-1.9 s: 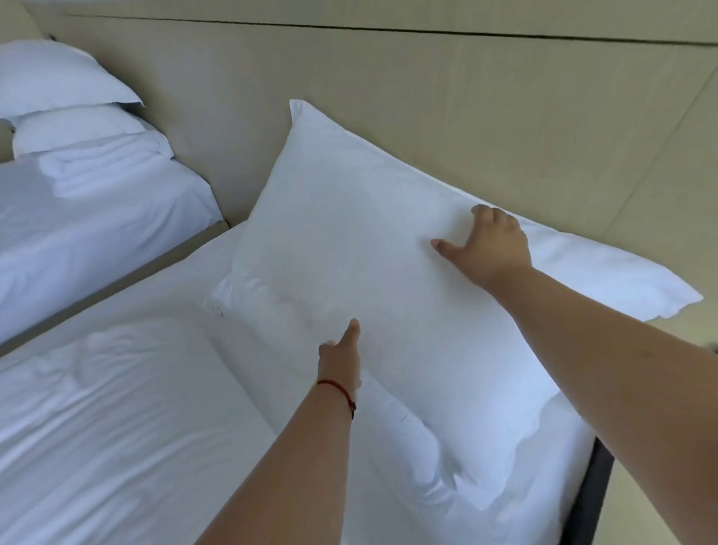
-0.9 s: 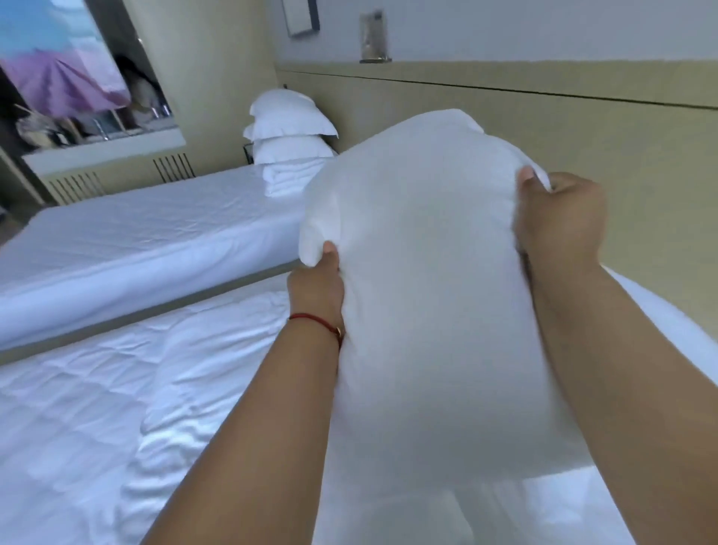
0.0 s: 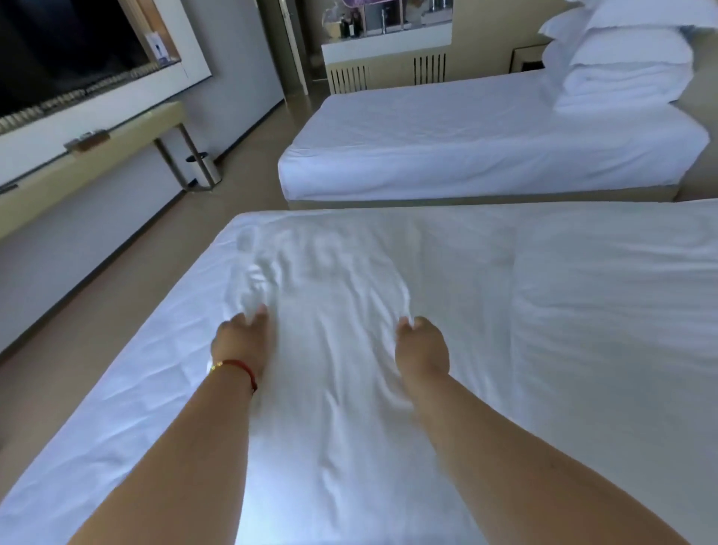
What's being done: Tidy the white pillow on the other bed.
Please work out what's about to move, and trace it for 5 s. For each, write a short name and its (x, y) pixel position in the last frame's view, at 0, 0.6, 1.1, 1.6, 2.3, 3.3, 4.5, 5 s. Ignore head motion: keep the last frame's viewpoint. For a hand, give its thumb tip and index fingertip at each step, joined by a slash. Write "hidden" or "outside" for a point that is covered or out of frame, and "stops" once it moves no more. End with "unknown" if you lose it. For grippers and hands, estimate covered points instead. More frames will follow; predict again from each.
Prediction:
white pillow: (331, 376) (411, 318) stops
white pillow with flanged edge: outside outside outside outside outside (415, 283) (276, 316) (276, 316)
left hand: (261, 305)/(254, 323) (471, 332)/(456, 323) outside outside outside (320, 178)/(294, 225) (564, 289)/(511, 287) (591, 326)/(518, 335)
right hand: (406, 315)/(405, 328) (536, 343)/(532, 359) outside outside outside (622, 162)/(601, 198) outside outside

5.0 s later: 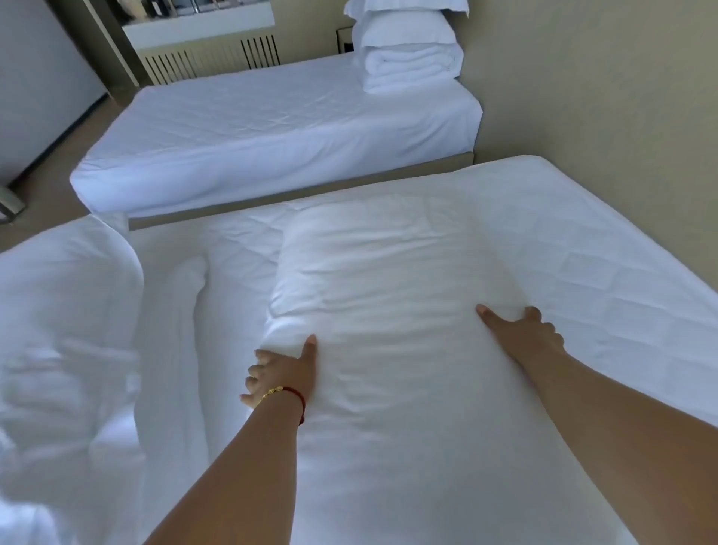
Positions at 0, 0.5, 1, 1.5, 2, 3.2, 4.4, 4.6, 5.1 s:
white pillow with flanged edge: (62, 382) (62, 382) (62, 382) (62, 382) (62, 382) (62, 382) (225, 359) (356, 308) outside
folded white duvet: (409, 365) (394, 373) (460, 335) (673, 296) (711, 294) (691, 266) stops
left hand: (309, 334)/(258, 356) (309, 338)/(282, 365) (390, 275)/(380, 299) (573, 262)/(534, 275) (648, 303)/(603, 275) outside outside (210, 182)/(217, 196) outside/(655, 138)
right hand: (480, 303)/(529, 310) (467, 306)/(516, 324) (609, 262)/(608, 283) outside (663, 283)/(678, 263) (27, 357)/(84, 365) (218, 242)/(251, 249) (446, 166)/(462, 187) outside

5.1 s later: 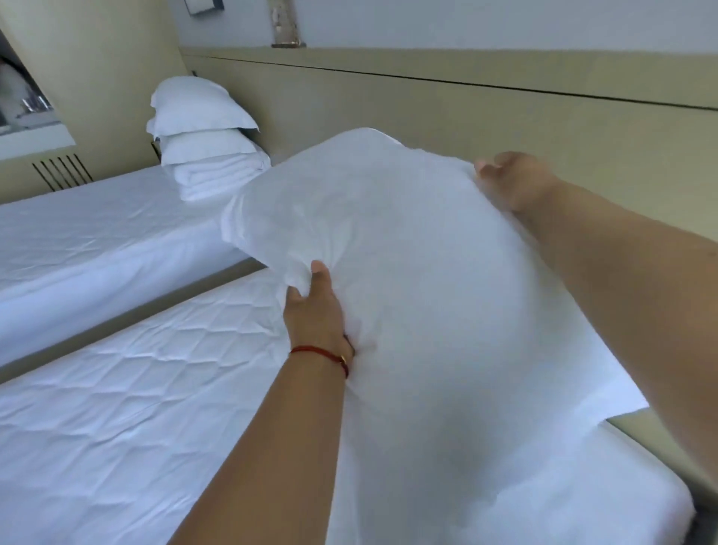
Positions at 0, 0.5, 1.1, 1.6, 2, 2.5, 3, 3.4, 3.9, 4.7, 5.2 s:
white pillow: hidden hidden outside outside outside outside outside (413, 225) (474, 283) (478, 279) (470, 290)
white pillow with flanged edge: (426, 303) (441, 330) outside stops
left hand: (322, 256)/(316, 270) (363, 350)/(385, 369) outside outside outside outside outside (212, 130)/(252, 168) (409, 247)/(399, 266) (358, 276)/(383, 294) (437, 253)/(400, 236)
right hand: (478, 162)/(487, 173) (425, 285)/(442, 259) (95, 487)/(128, 488) outside outside outside (51, 314)/(72, 328) outside/(482, 32) (511, 189)/(506, 198) (411, 213)/(408, 208) (444, 196)/(421, 215)

